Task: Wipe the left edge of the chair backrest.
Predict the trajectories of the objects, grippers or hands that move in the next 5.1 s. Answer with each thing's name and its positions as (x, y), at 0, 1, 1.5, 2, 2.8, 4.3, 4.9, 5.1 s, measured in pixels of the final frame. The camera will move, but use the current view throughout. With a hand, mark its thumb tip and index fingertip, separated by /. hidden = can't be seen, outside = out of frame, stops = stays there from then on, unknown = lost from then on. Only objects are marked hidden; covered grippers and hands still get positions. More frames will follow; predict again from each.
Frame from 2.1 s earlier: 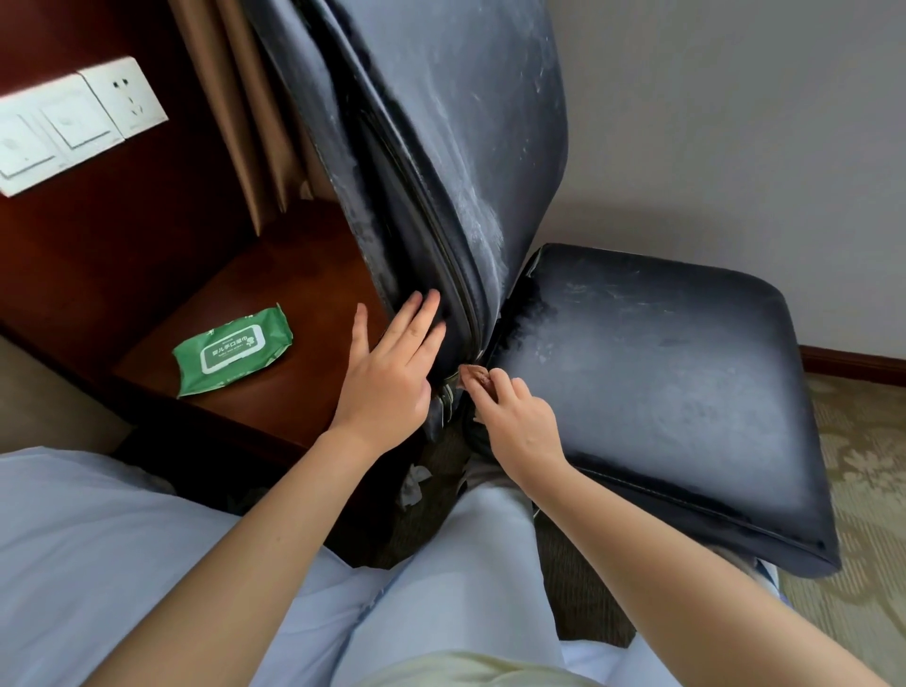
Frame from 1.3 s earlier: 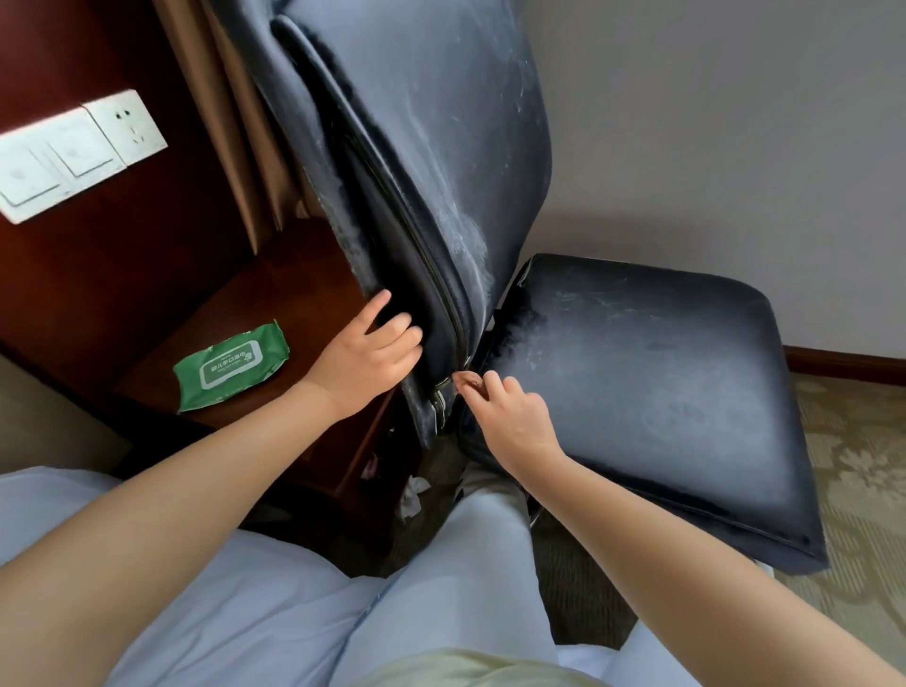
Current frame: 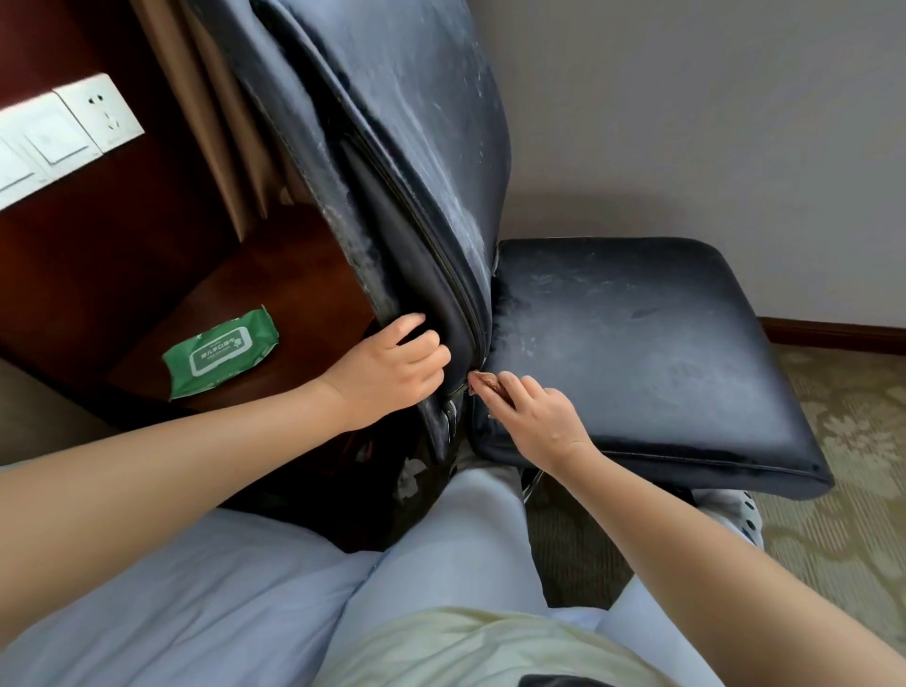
brown cleaning cloth: (484, 381) (473, 391) (473, 382) (480, 371) (464, 390) (438, 375) (427, 398) (448, 416)
left hand: (423, 353)/(418, 360) (427, 352)/(416, 367) (415, 345)/(406, 359) (416, 340)/(408, 356) (394, 334)/(397, 349) (405, 300)/(449, 284) (408, 297)/(446, 282) (404, 304)/(446, 288)
right hand: (512, 408)/(479, 367) (502, 401)/(461, 390) (500, 382)/(460, 381) (516, 379)/(463, 372) (503, 407)/(475, 375) (440, 334)/(448, 335) (421, 363)/(414, 373) (442, 376)/(437, 381)

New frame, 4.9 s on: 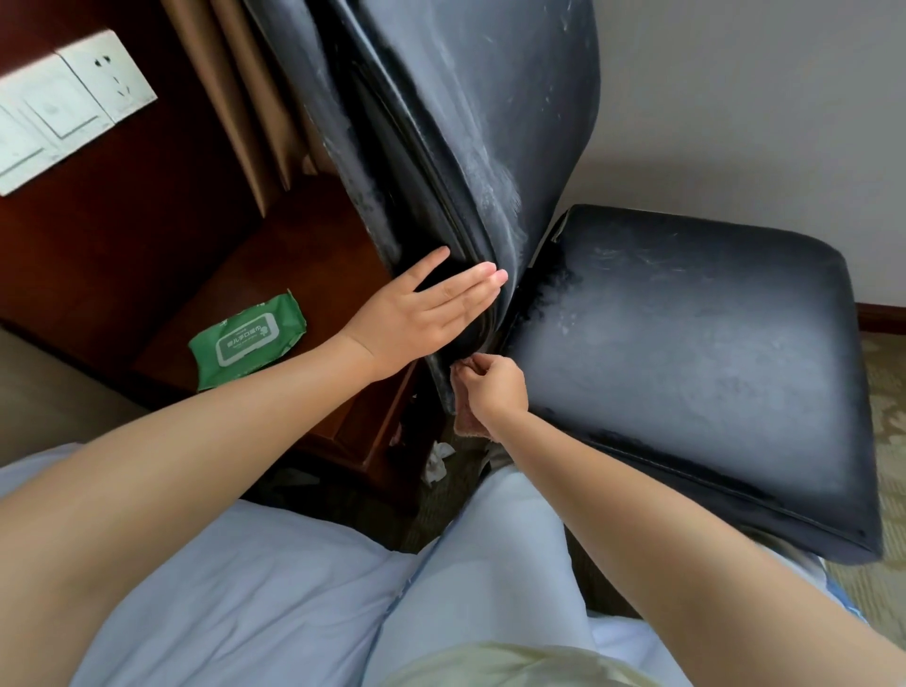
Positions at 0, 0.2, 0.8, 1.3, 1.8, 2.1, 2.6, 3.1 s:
brown cleaning cloth: (466, 399) (488, 419) (464, 416) (458, 408) (462, 410) (470, 404) (486, 416) (484, 401)
left hand: (452, 296)/(495, 279) (447, 305)/(496, 286) (454, 315)/(498, 294) (447, 311)/(496, 293) (437, 304)/(488, 284) (440, 310)/(487, 282) (428, 394)/(440, 330) (419, 373)/(439, 312)
right hand: (460, 361)/(452, 372) (482, 376)/(476, 379) (468, 378)/(465, 370) (463, 385)/(460, 366) (460, 383)/(453, 368) (473, 378)/(462, 362) (492, 391)/(478, 381) (493, 385)/(472, 381)

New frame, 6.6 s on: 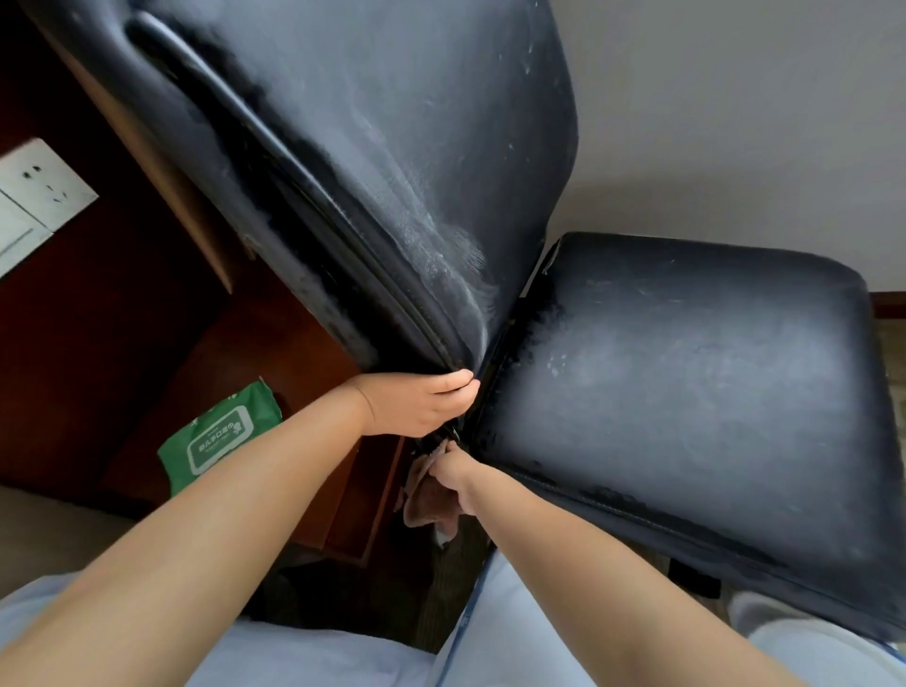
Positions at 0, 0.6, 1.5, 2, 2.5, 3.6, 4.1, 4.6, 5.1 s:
brown cleaning cloth: hidden (434, 494) (431, 499) (432, 489) (433, 477) (430, 512) (456, 494) (448, 428) (377, 324)

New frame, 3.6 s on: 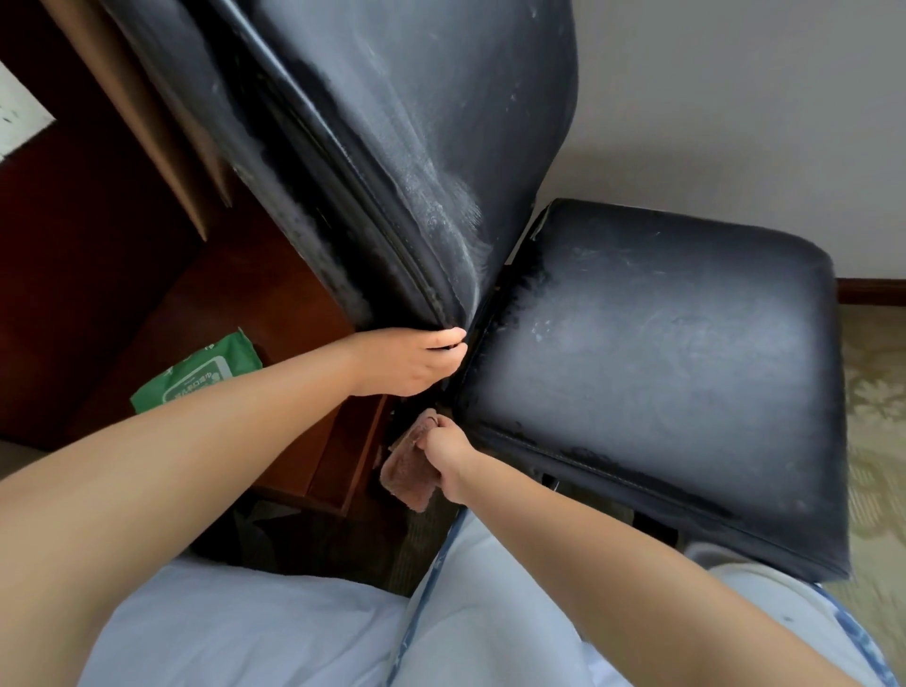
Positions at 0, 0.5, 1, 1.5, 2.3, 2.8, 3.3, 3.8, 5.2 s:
brown cleaning cloth: (412, 465) (439, 448) (437, 380) (376, 266) outside outside (223, 63) (375, 218) (413, 304)
left hand: (412, 358)/(444, 341) (392, 320)/(475, 326) (353, 261)/(439, 238) (219, 129)/(262, 62) (91, 15)/outside (94, 21)/outside (159, 120)/outside (300, 263)/(304, 135) (330, 260)/(364, 210)
right hand: (428, 436)/(428, 415) (451, 414)/(445, 397) (465, 347)/(448, 315) (411, 231)/(377, 169) outside (203, 67)/outside (290, 149)/(249, 65) (369, 253)/(394, 220) (387, 323)/(452, 269)

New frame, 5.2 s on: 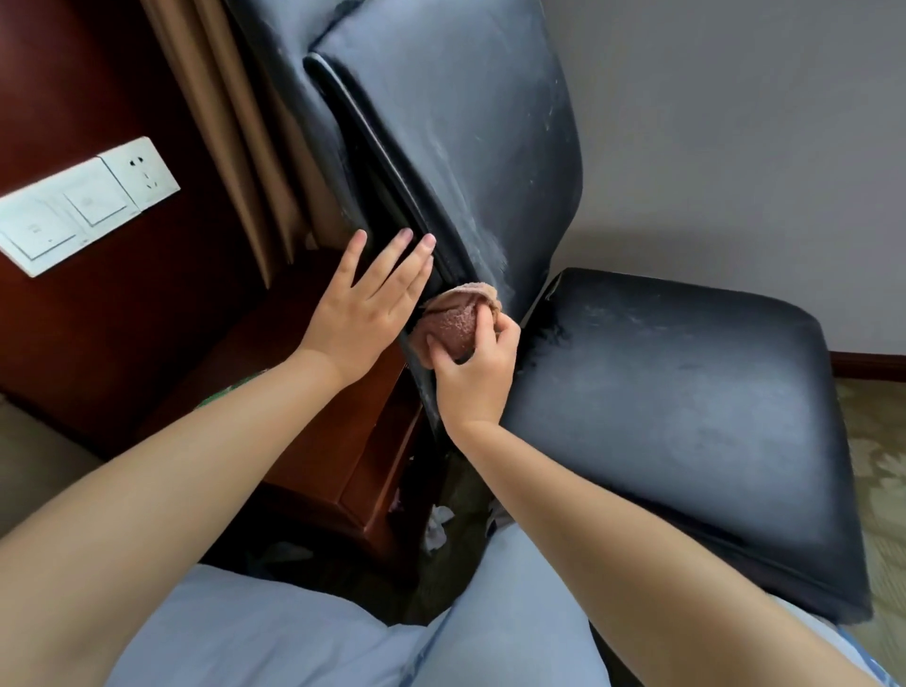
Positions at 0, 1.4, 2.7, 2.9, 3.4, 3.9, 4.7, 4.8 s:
brown cleaning cloth: (453, 322) (463, 381) (461, 413) (467, 423) (461, 423) (450, 409) (451, 281) (450, 267)
left hand: (393, 282)/(424, 245) (418, 313)/(441, 282) (422, 321)/(449, 292) (423, 328)/(457, 301) (423, 322)/(457, 300) (416, 326)/(461, 298) (366, 263)/(405, 216) (361, 255)/(396, 212)
right hand: (431, 335)/(485, 296) (444, 386)/(472, 369) (457, 419)/(457, 410) (464, 433)/(467, 421) (455, 426)/(460, 419) (456, 411)/(450, 404) (441, 288)/(462, 264) (439, 278)/(465, 244)

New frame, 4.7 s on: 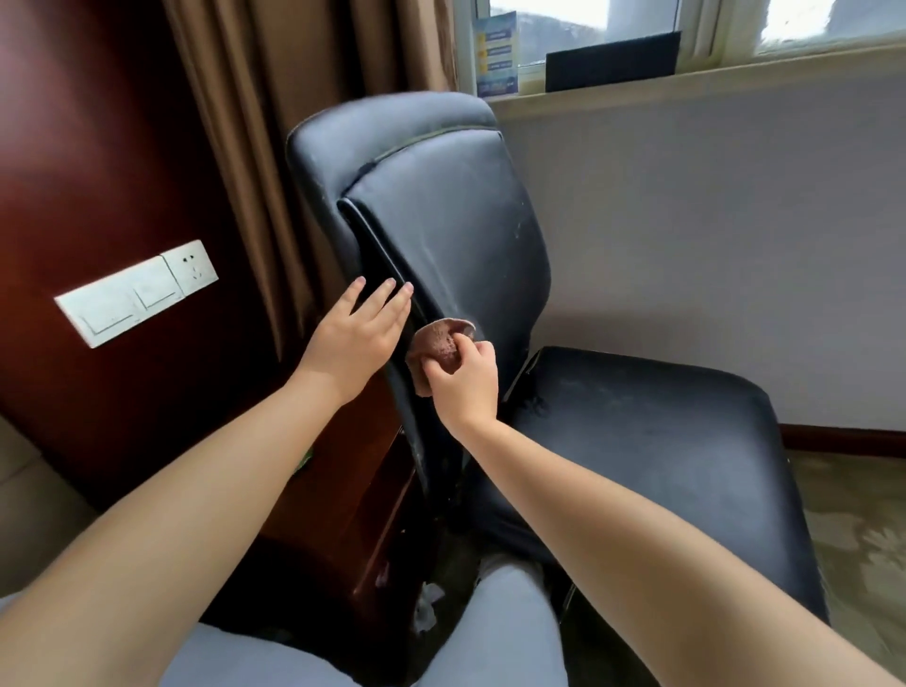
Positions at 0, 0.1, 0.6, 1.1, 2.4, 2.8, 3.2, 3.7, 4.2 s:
brown cleaning cloth: (436, 350) (435, 339) (406, 258) (442, 333) (466, 451) (444, 465) (440, 417) (433, 341) (373, 238)
left hand: (370, 336)/(401, 301) (366, 330)/(394, 298) (360, 266)/(373, 242) (400, 287)/(406, 254) (429, 345)/(446, 317) (429, 351)/(449, 324) (414, 355)/(434, 325) (360, 313)/(373, 276) (326, 213)/(332, 189)
right hand: (428, 355)/(445, 337) (426, 347)/(447, 322) (406, 280)/(419, 244) (447, 341)/(454, 309) (473, 454)/(468, 440) (455, 453)/(453, 443) unknown

